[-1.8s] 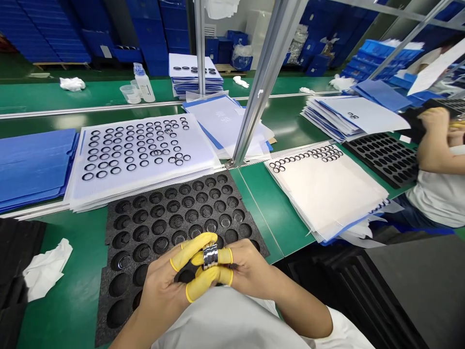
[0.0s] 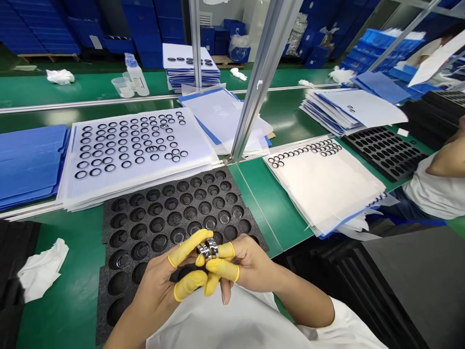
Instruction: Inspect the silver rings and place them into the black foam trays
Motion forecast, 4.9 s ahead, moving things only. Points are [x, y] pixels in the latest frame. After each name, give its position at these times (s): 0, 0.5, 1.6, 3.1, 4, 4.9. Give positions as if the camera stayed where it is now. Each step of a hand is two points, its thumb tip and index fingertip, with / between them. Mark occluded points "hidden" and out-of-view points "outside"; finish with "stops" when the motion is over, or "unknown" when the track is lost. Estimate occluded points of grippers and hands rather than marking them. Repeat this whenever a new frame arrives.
bunch of silver rings: [209, 250] [207, 250] [206, 247] [213, 291] [215, 309] [222, 306]
left hand: [200, 272]/[206, 233] [201, 270]/[210, 235] [195, 248]/[200, 234] [204, 281]/[219, 267] [199, 297]/[214, 284] [211, 301]/[223, 288]
right hand: [208, 266]/[200, 280] [208, 269]/[197, 281] [209, 258]/[206, 267] [225, 238]/[213, 233] [223, 249]/[217, 237] [232, 242]/[227, 230]

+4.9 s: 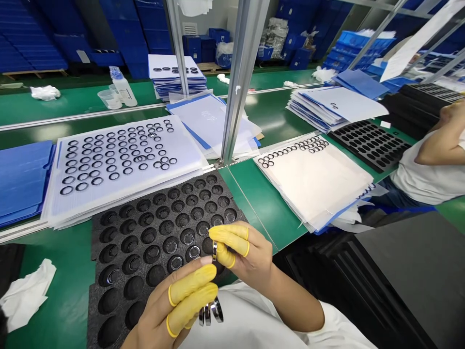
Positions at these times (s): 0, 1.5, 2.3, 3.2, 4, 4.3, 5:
bunch of silver rings: [210, 312] [207, 279] [207, 279] [204, 278] [211, 291] [213, 298] [221, 311]
single silver ring: [214, 252] [212, 242] [211, 236] [213, 235] [220, 242] [220, 247] [218, 251]
left hand: [199, 308]/[211, 293] [197, 269]/[213, 257] [197, 269]/[212, 260] [194, 269]/[209, 254] [201, 281]/[215, 270] [204, 290]/[219, 274] [205, 300]/[224, 289]
right hand: [216, 245]/[208, 233] [214, 250]/[216, 248] [218, 235]/[215, 235] [222, 229]/[217, 229] [226, 231]/[215, 230] [224, 234]/[213, 232] [220, 248]/[212, 240]

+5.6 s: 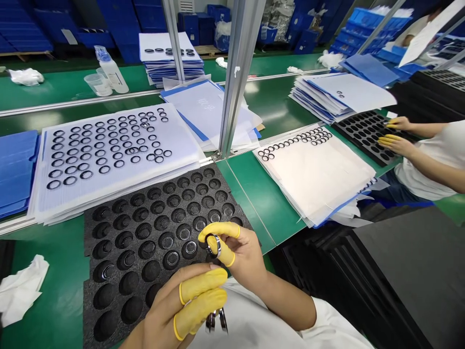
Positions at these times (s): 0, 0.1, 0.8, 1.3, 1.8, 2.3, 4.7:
bunch of silver rings: [217, 320] [214, 316] [207, 299] [203, 294] [192, 273] [189, 250] [164, 251]
single silver ring: [213, 246] [212, 245] [208, 244] [207, 249] [206, 236] [198, 241] hidden
left hand: [205, 307]/[220, 284] [203, 307]/[220, 286] [193, 290]/[211, 277] [191, 282]/[206, 273] [182, 264]/[197, 252] [179, 249]/[190, 231] outside
right hand: [206, 239]/[199, 233] [202, 240]/[198, 234] [201, 240]/[206, 244] [210, 249]/[204, 245] [205, 245]/[206, 241] [183, 270]/[195, 242] [155, 256]/[173, 238]

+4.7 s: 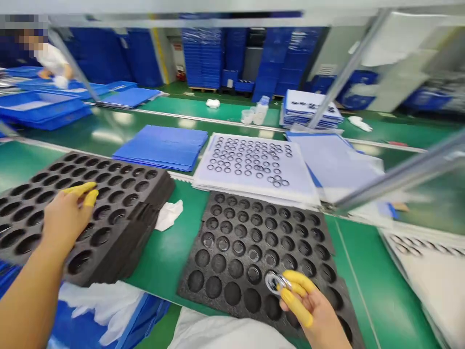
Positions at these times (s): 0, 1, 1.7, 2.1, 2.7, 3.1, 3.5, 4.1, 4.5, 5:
bunch of silver rings: [277, 283] [316, 332] [302, 315] [314, 327] [327, 343] [329, 337] [321, 335] [324, 338] [338, 347] [331, 338]
left hand: [118, 195]/[124, 188] [292, 315]/[331, 313] [292, 327]/[304, 292] [307, 345]/[315, 302] [307, 347]/[339, 325] outside/[330, 318] [301, 346]/[312, 302] outside/[334, 312] outside/[352, 326] outside/[337, 317]
right hand: [278, 284]/[280, 274] outside/[306, 346] [302, 336]/[283, 310] outside/[297, 341] outside/[291, 345] outside outside/[296, 344] outside outside outside

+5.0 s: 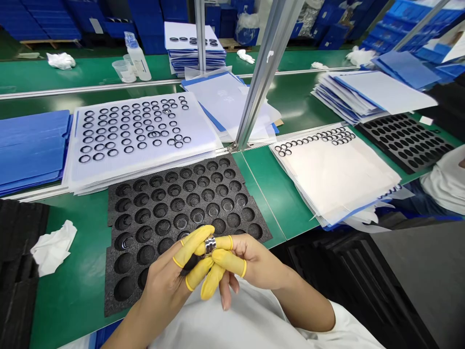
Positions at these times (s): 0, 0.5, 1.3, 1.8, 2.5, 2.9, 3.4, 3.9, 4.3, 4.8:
left hand: [205, 261]/[208, 228] [206, 267]/[201, 226] [204, 256]/[200, 230] [202, 256]/[197, 239] [202, 262]/[203, 262] [205, 263]/[207, 259] [202, 260]/[202, 253] [200, 248]/[199, 239] [203, 252]/[198, 241] [206, 259]/[203, 243]
right hand: [211, 251]/[208, 276] [211, 262]/[202, 280] [212, 250]/[203, 263] [217, 249]/[204, 250] [224, 234]/[212, 236] [224, 232]/[211, 232] [220, 235]/[208, 235] [214, 237]/[205, 248] [210, 241]/[208, 245] [219, 238]/[214, 244]

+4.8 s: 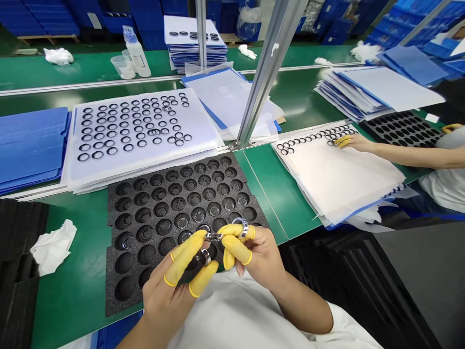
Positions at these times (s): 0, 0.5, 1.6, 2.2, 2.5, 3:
bunch of silver rings: [213, 238] [212, 241] [214, 238] [213, 238] [210, 245] [211, 249]
left hand: [208, 261]/[206, 246] [210, 266]/[200, 239] [217, 273]/[213, 246] [203, 264]/[197, 238] [205, 260]/[195, 229] [214, 261]/[201, 231]
right hand: [222, 240]/[216, 246] [219, 242]/[211, 245] [221, 231]/[211, 226] [212, 248]/[210, 246] [207, 254]/[197, 250] [212, 253]/[199, 253]

